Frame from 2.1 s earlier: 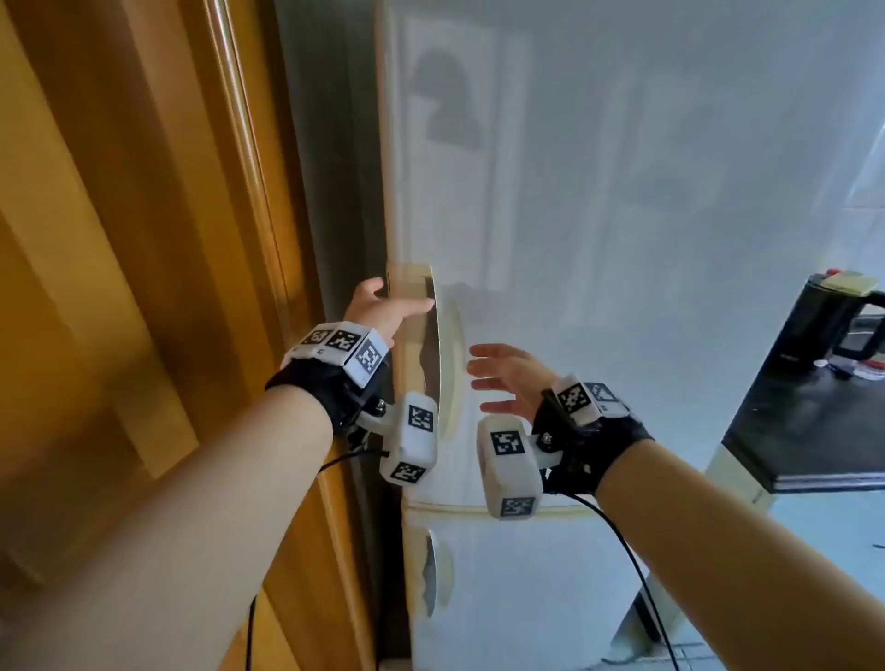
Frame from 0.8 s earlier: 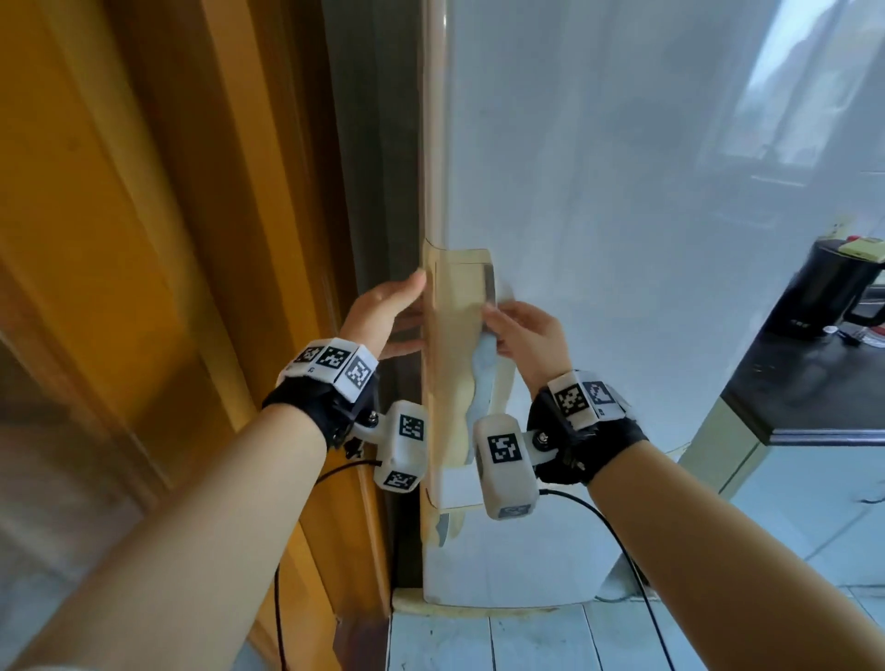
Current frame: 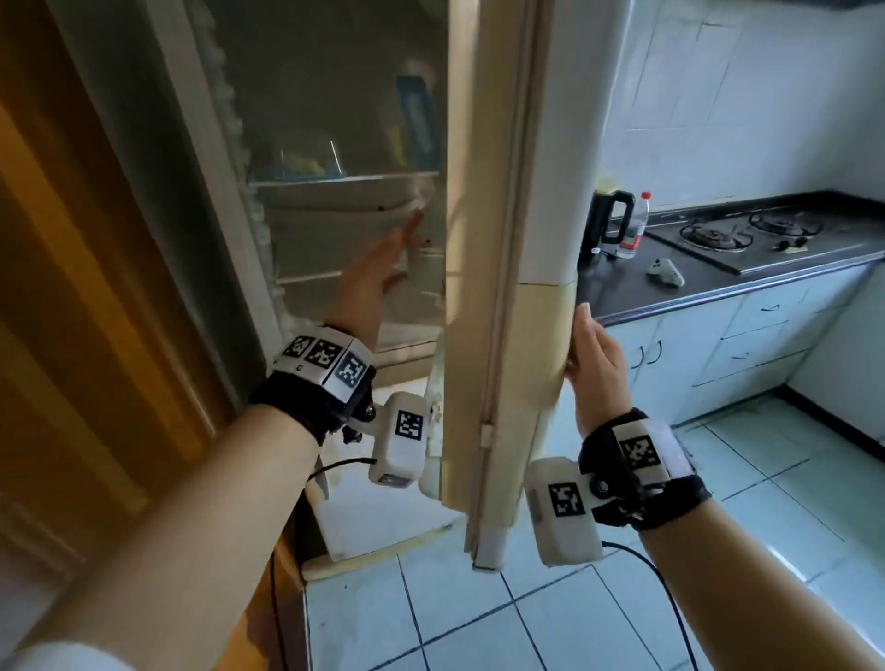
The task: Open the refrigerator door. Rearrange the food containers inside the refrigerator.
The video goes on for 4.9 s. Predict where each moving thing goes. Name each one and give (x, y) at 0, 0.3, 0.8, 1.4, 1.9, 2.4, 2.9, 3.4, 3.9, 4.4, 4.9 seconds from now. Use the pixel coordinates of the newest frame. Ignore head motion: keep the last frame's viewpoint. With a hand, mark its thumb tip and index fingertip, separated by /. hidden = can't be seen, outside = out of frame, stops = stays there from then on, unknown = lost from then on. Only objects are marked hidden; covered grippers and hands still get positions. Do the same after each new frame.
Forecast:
white upper refrigerator door: (526, 263) (672, 269) (460, 156) stops
clear food container with blue lid, some yellow food: (307, 158) (307, 158) (307, 158) (307, 158) (307, 158) (315, 146) (335, 121) (315, 143) (310, 142) (296, 138) (296, 138)
left hand: (398, 231)/(428, 224) (666, 290)/(692, 265) (731, 269)/(737, 258) (338, 141)/(350, 135) (303, 120)/(283, 105) (292, 114)/(289, 121) (287, 107)/(298, 128) (295, 129)/(296, 133) (270, 126)/(278, 133) (374, 91)/(364, 73) (403, 103)/(385, 84)
right hand: (577, 304)/(577, 354) (799, 339)/(784, 321) (701, 387)/(699, 390) (391, 204)/(390, 205) (341, 159)/(346, 144) (337, 165)/(334, 142) (343, 119)/(332, 96) (323, 149)/(315, 129) (327, 157)/(321, 130) (404, 113)/(400, 102) (409, 153)/(419, 141)

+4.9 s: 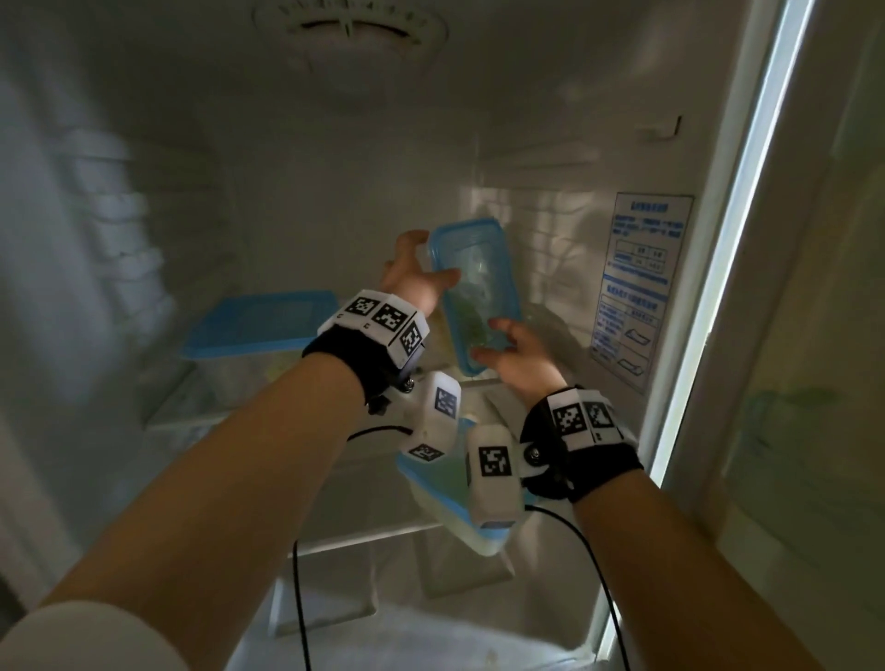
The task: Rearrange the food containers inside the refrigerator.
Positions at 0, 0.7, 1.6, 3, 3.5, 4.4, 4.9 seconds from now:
clear food container with blue lid, some yellow food: (259, 346) (259, 346) (285, 346) (273, 525) (278, 490) (271, 480) (271, 482)
clear food container with blue lid, heap of yellow food: (470, 295) (439, 286) (404, 333) (411, 340) (411, 340) (402, 338) (409, 330)
left hand: (459, 267)/(428, 234) (382, 228)/(392, 258) (263, 301)/(237, 293) (190, 516)/(205, 496) (247, 515)/(255, 503) (299, 510)/(306, 465) (297, 516)/(305, 466)
right hand: (465, 348)/(482, 319) (497, 294)/(488, 297) (451, 304)/(454, 332) (327, 466)/(333, 490) (330, 494)/(324, 504) (416, 315)/(407, 310) (442, 314)/(438, 337)

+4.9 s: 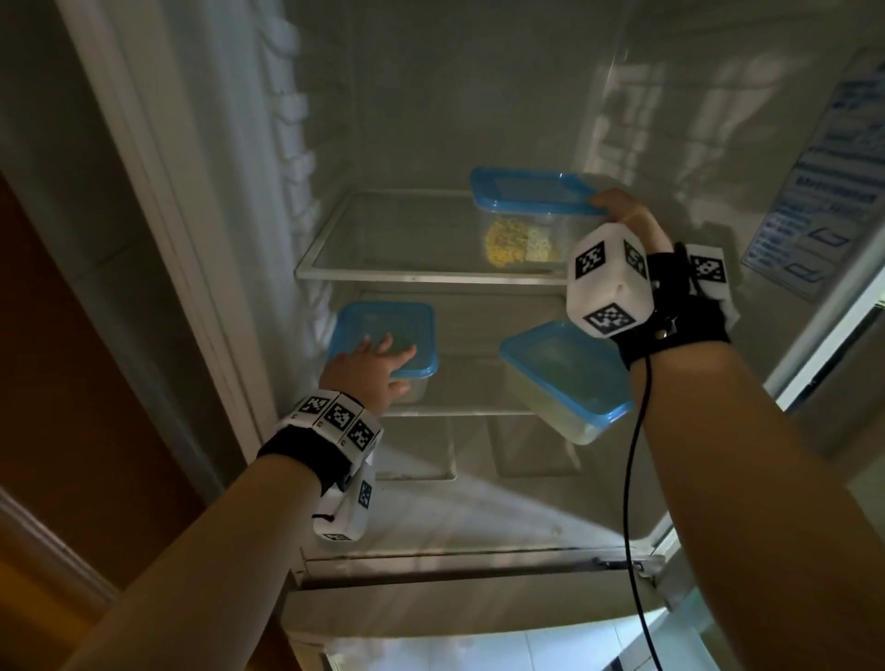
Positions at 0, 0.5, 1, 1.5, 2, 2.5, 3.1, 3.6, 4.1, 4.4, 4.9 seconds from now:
clear food container with blue lid, some yellow food: (384, 349) (388, 350) (338, 345) (406, 382) stops
clear food container with blue lid, heap of yellow food: (534, 217) (485, 261) (437, 353) (390, 315) (386, 314) (384, 315) (384, 314) (385, 314) (385, 314) (384, 314) (386, 323)
clear food container with blue lid, pale contents: (570, 379) (570, 379) (570, 379) (570, 379) (570, 379) (570, 379) (539, 372) (487, 352) (488, 351) (486, 349) (479, 359)
left hand: (408, 381)/(414, 340) (402, 405)/(390, 329) (384, 415)/(361, 347) (386, 356)/(364, 294) (364, 337)/(367, 297) (398, 339)/(402, 296) (403, 345)/(401, 299) (403, 344)/(403, 300) (399, 336)/(403, 298) (397, 331)/(401, 295) (443, 384)/(456, 349)
right hand: (591, 194)/(584, 219) (588, 225)/(612, 241) (521, 330)/(540, 351) (431, 307)/(440, 334) (437, 313)/(414, 335) (516, 325)/(511, 316) (575, 389)/(584, 360) (524, 364)/(519, 334) (531, 365)/(519, 337) (529, 356)/(517, 331) (566, 405)/(559, 388)

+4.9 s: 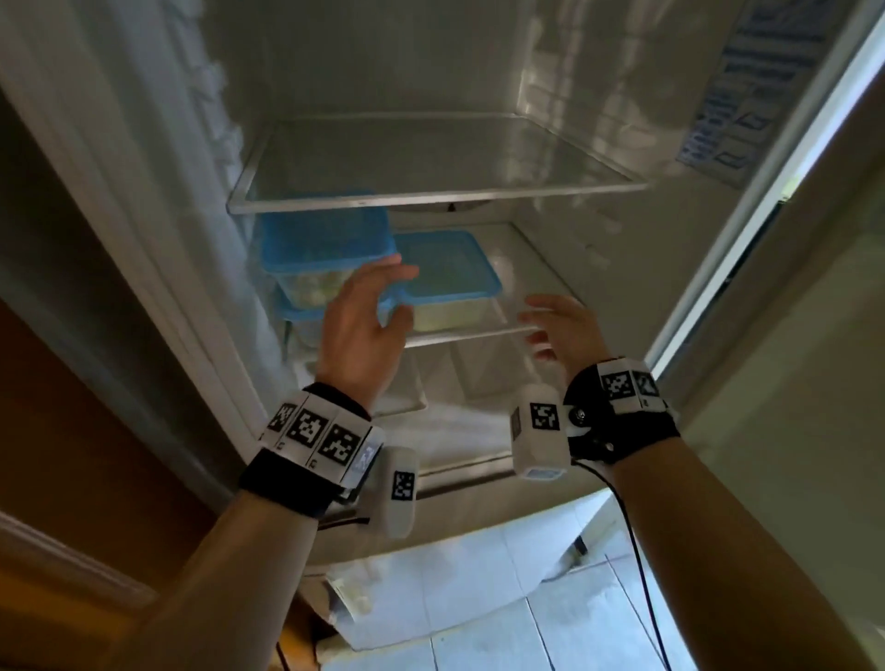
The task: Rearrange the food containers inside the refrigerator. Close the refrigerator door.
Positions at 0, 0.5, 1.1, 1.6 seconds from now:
white upper refrigerator door: (802, 415) (802, 415) (802, 415) outside
left hand: (409, 307)/(417, 271) (695, 591)/(741, 595) unknown
right hand: (526, 317)/(518, 303) (814, 586)/(809, 591) unknown

